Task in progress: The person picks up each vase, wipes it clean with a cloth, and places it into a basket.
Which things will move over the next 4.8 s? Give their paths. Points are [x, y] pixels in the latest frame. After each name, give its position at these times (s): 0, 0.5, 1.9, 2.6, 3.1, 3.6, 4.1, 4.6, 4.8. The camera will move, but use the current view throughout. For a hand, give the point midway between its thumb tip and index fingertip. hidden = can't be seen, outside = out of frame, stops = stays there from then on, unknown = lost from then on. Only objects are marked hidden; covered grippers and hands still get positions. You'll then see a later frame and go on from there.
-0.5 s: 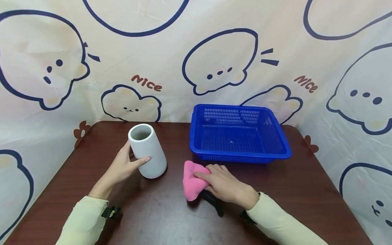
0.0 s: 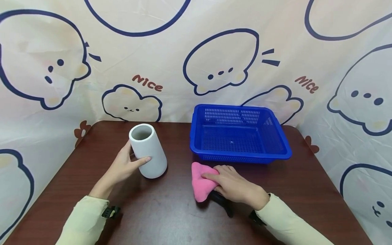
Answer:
pink cloth with black trim: [206, 182] [215, 184] [219, 187] stops
right hand: [203, 182] [213, 184] [210, 191] [217, 186] [222, 180] [231, 164] [239, 158] stops

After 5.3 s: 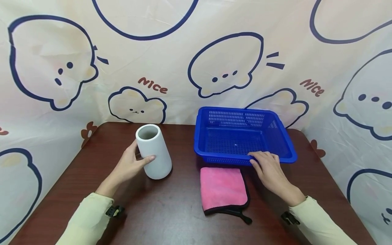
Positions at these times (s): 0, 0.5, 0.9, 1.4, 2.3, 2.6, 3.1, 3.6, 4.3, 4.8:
white ceramic vase: [154, 152] [153, 140] [155, 128] [160, 117] [187, 105] [196, 105] [214, 112] [227, 120] [232, 130] [235, 137]
left hand: [149, 145] [147, 133] [150, 122] [157, 112] [184, 99] [194, 98] [212, 105] [228, 112] [236, 126] [239, 134]

